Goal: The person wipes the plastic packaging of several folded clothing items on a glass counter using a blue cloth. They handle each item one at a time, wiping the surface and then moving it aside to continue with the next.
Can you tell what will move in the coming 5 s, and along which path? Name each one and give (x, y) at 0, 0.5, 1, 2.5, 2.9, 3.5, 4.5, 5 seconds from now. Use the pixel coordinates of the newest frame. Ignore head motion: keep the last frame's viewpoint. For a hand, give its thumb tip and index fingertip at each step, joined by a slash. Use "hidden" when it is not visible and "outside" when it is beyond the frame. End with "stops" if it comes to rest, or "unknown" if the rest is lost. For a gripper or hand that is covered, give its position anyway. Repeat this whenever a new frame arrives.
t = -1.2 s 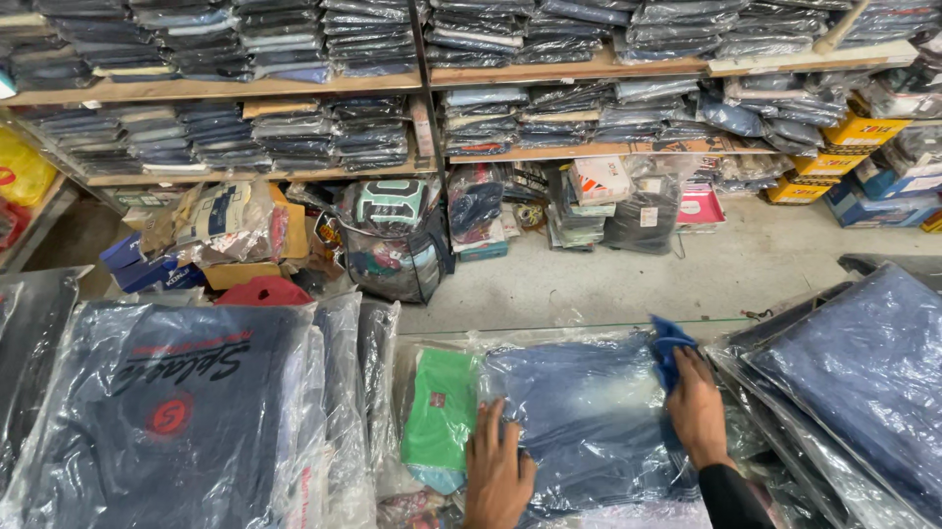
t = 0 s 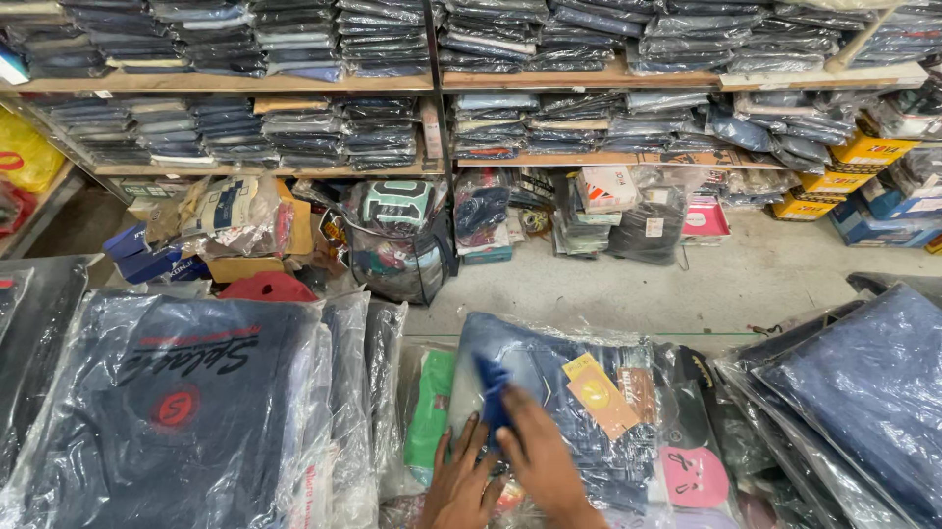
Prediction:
blue wiping cloth: (493, 391) (580, 348) (616, 335) (501, 409) (579, 337) (647, 432) (664, 451) (615, 501)
faded blue jeans in clear plastic: (556, 414) (545, 410) (545, 417) (507, 395) (506, 393) (504, 391) (511, 396) (511, 356)
left hand: (493, 480)/(493, 445) (492, 488)/(497, 446) (493, 484)/(496, 437) (512, 509)/(515, 479) unknown
right hand: (504, 434)/(513, 392) (591, 407)/(589, 365) (608, 375)/(620, 344) (552, 445)/(526, 426) (584, 403)/(555, 368) (628, 502)/(600, 456) (599, 473)/(613, 447) (602, 464)/(627, 430)

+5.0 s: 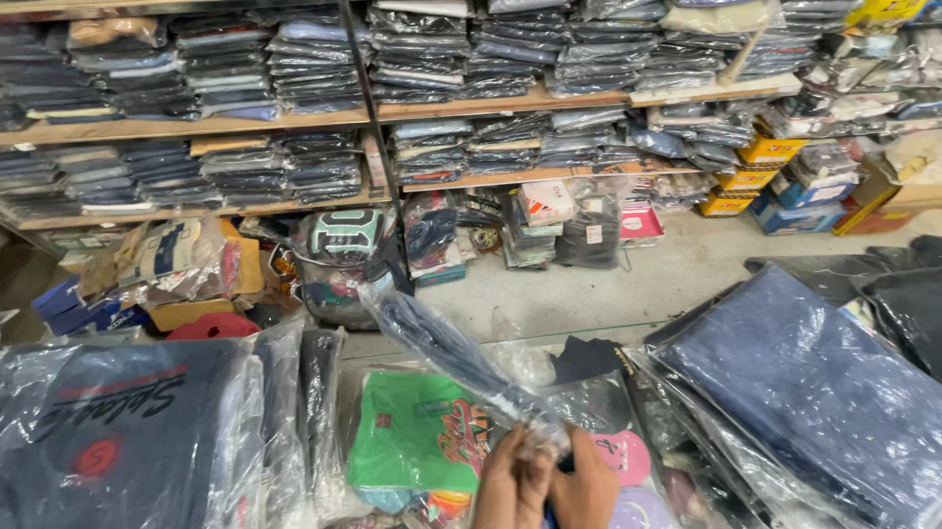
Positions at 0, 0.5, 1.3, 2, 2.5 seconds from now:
blue wiping cloth: (559, 485) (679, 492) outside (552, 402) (566, 420)
faded blue jeans in clear plastic: (464, 363) (792, 347) (801, 357) stops
navy garment in plastic bag with red S logo: (106, 445) (106, 445) (106, 445) (125, 449) (301, 442)
left hand: (513, 434)/(526, 431) outside (639, 402)/(637, 382) (249, 412)/(208, 376) (406, 473)/(405, 432)
right hand: (545, 451)/(566, 418) (885, 453)/(897, 441) outside (537, 439)/(549, 403) (588, 414)/(576, 409)

